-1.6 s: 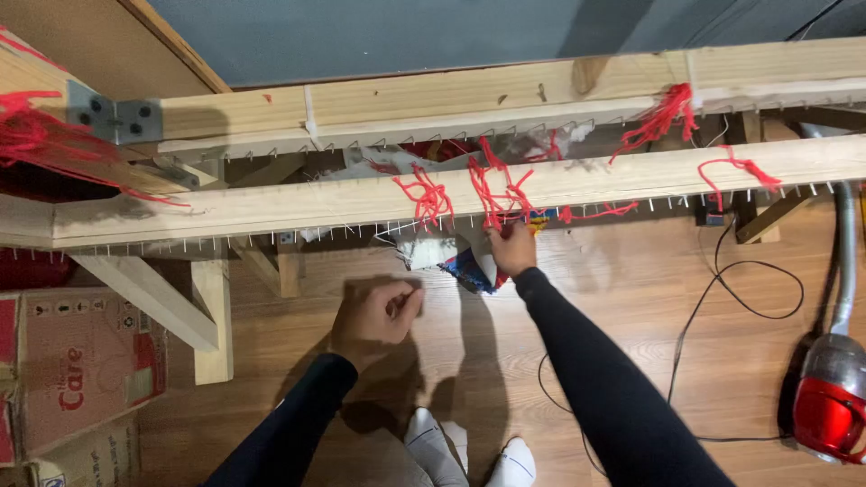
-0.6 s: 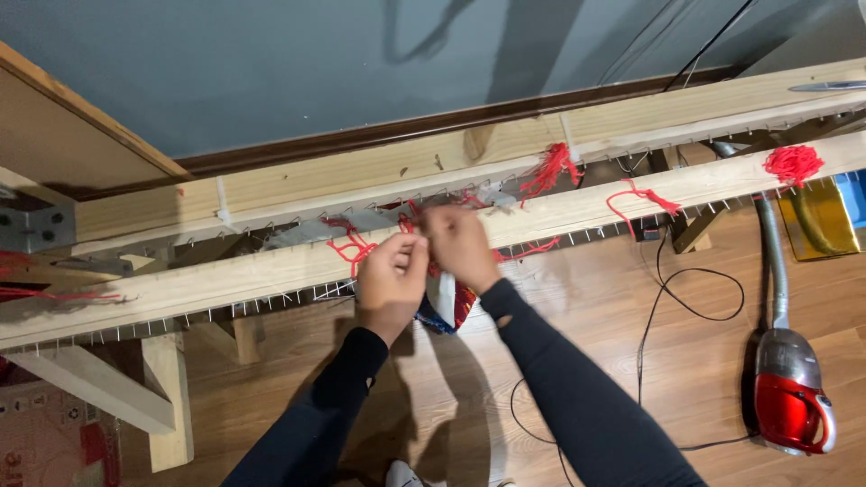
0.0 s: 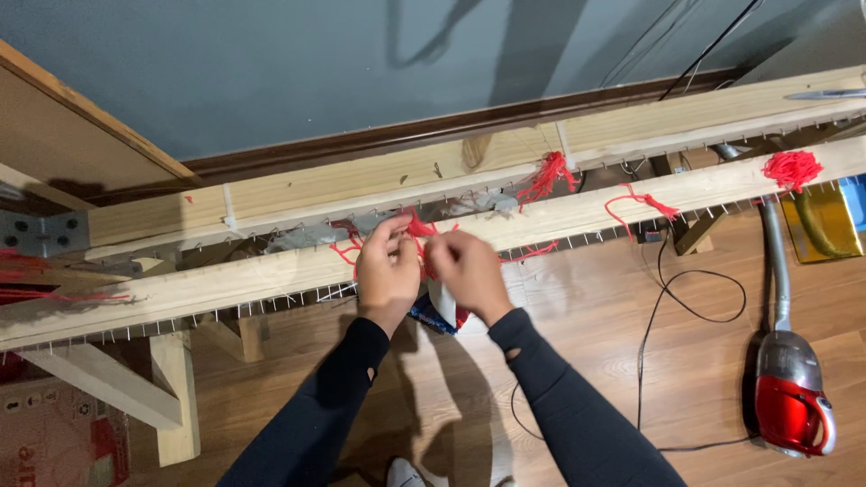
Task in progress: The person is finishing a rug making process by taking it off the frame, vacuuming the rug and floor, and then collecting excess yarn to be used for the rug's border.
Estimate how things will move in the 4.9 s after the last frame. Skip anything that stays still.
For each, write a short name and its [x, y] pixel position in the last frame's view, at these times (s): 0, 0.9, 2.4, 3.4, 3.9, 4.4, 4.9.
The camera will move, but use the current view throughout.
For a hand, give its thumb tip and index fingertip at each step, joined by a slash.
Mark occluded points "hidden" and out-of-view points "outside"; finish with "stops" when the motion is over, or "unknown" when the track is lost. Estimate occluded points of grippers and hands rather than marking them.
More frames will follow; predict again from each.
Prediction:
rooster rug on white cloth: [438, 306] [438, 306] [444, 312] [435, 320] [470, 324] [462, 313] [530, 387]
loose tuft of red yarn: [545, 176] [529, 196] [601, 247] [602, 248] [656, 255] stops
left hand: [407, 237]/[407, 217] [416, 246]/[419, 240] [407, 225]/[407, 224] [403, 229]/[388, 230] [438, 285]/[430, 278] [439, 351]/[431, 335] [450, 413]/[434, 392]
right hand: [434, 242]/[433, 245] [455, 219]/[448, 205] [605, 246]/[592, 250] [639, 224]/[621, 220] [507, 336]/[514, 338] [473, 328]/[472, 333] [548, 362]/[536, 359]

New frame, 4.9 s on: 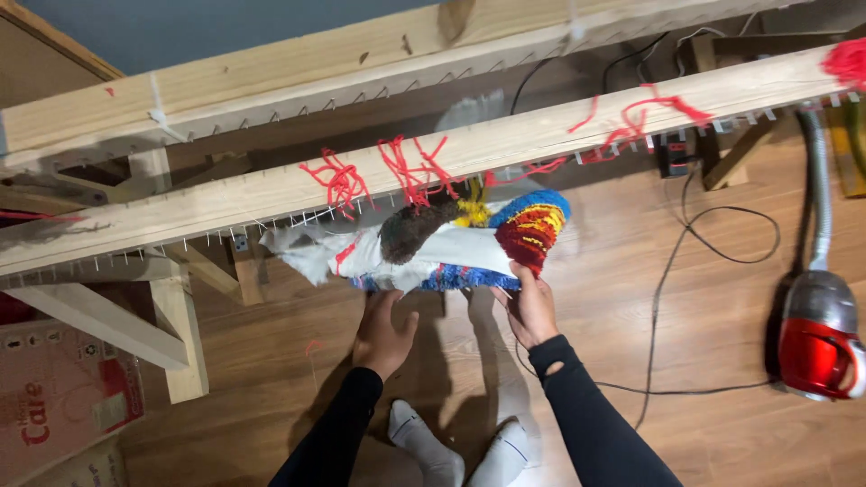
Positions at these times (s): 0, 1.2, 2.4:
left hand: [414, 314]/[400, 295] [685, 483]/[634, 393] unknown
right hand: [516, 265]/[506, 264] outside unknown

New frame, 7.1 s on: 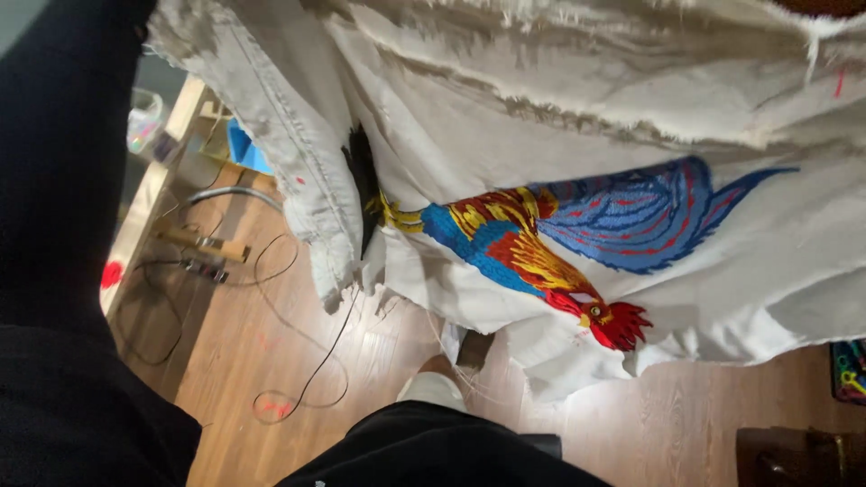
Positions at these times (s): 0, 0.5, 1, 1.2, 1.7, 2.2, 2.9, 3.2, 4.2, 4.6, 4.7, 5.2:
rooster rug on white cloth: hidden hidden [564, 182] [521, 204] [471, 240] [439, 179] stops
red handheld vacuum cleaner: hidden [306, 247] [306, 247] [306, 247] [306, 247] [306, 247] [306, 247] [306, 247] [374, 214] [355, 257] [336, 278] [307, 361]

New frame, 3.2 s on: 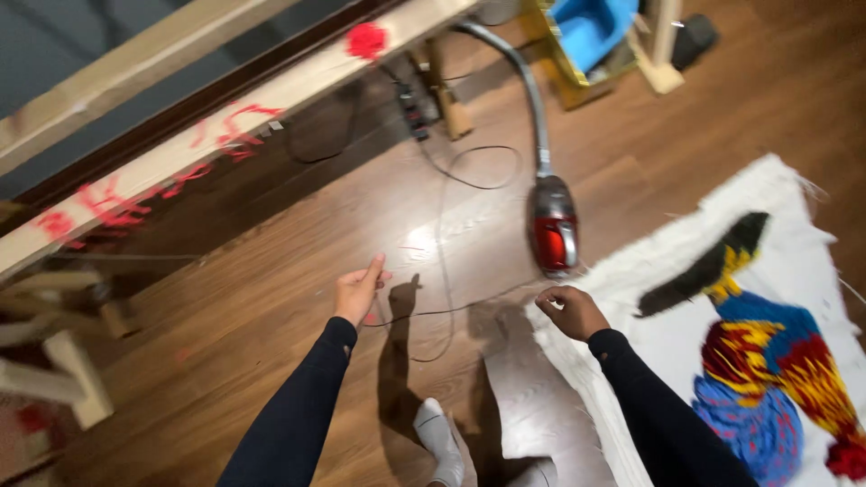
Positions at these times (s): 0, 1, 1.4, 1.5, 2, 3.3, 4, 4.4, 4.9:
red handheld vacuum cleaner: [553, 225] [610, 194] [563, 233] [538, 249] [475, 353] [385, 432] [405, 381] [407, 342] [389, 336]
left hand: [384, 264]/[387, 273] [391, 261]/[398, 270] [451, 261]/[456, 263] [477, 259]/[477, 270] [482, 358]/[450, 355] [386, 452]/[375, 427] [407, 375]/[392, 368] [402, 329]/[391, 334] [387, 320]/[379, 334]
right hand: [537, 303]/[539, 302] [612, 215]/[630, 219] [565, 257]/[568, 263] [543, 275]/[545, 278] [478, 405]/[474, 397] [540, 317]/[546, 307] [523, 276]/[531, 268] [520, 203]/[536, 198] [481, 229]/[486, 218]

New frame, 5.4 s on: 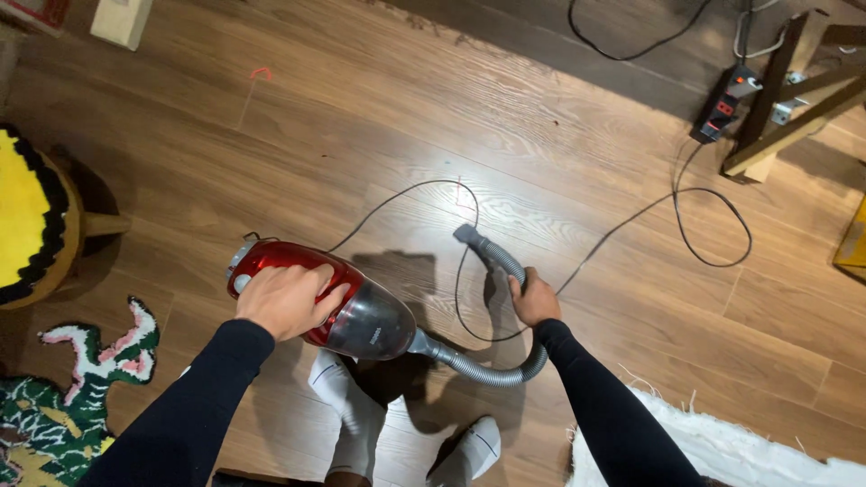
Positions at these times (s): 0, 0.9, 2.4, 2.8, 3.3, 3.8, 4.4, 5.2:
red handheld vacuum cleaner: [332, 300] [296, 287] [189, 261] [140, 244] [229, 185] [309, 161] [368, 130] [418, 90]
left hand: [342, 289]/[319, 288] [284, 255]/[270, 265] [147, 221]/[150, 253] [103, 206]/[113, 231] [193, 139]/[190, 161] [304, 114]/[287, 133] [388, 88]/[356, 94] [458, 29]/[430, 40]
right hand: [510, 275]/[522, 273] [513, 210]/[530, 214] [387, 160]/[407, 161] [398, 101]/[409, 119] [539, 119]/[538, 140] [584, 198]/[588, 212] [663, 179]/[656, 186] [696, 90]/[694, 98]

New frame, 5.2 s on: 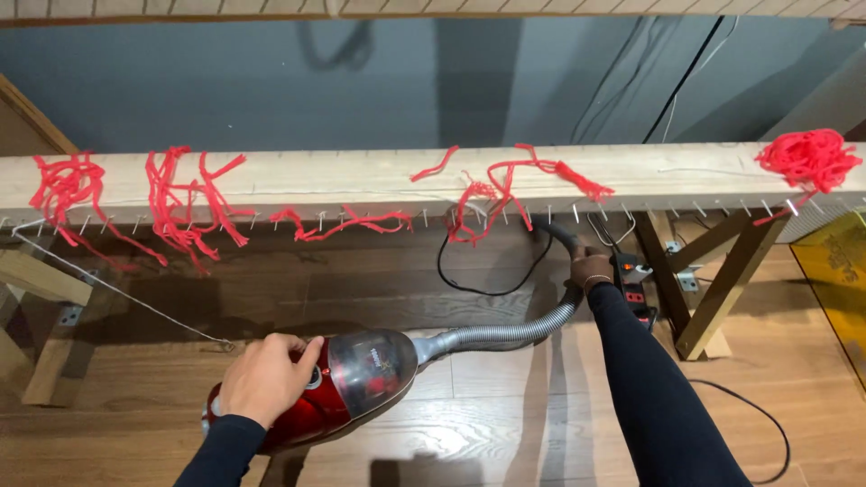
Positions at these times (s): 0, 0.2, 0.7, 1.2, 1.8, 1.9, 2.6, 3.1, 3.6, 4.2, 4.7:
red handheld vacuum cleaner: [322, 388] [330, 380] [301, 432] outside outside outside outside [308, 453] [281, 436] [293, 456] [345, 431]
small ball of red yarn: [808, 158] [808, 158] [808, 158] [808, 158] [808, 158] [808, 158] [808, 158] [808, 158] [808, 158] [808, 158] [716, 173]
left hand: [320, 340]/[303, 355] [323, 332]/[309, 345] [286, 383]/[268, 396] outside outside outside outside [273, 445]/[253, 432] [246, 427]/[228, 408] [271, 455]/[242, 442] [302, 426]/[301, 426]
right hand: [575, 248]/[580, 252] [564, 256]/[562, 257] [536, 266]/[533, 266] [432, 260]/[443, 259] [322, 290]/[316, 293] [310, 286]/[305, 281] [489, 279]/[488, 279] [588, 289]/[575, 300] [606, 354]/[585, 363] [617, 327]/[636, 310] [710, 179]/[701, 162]

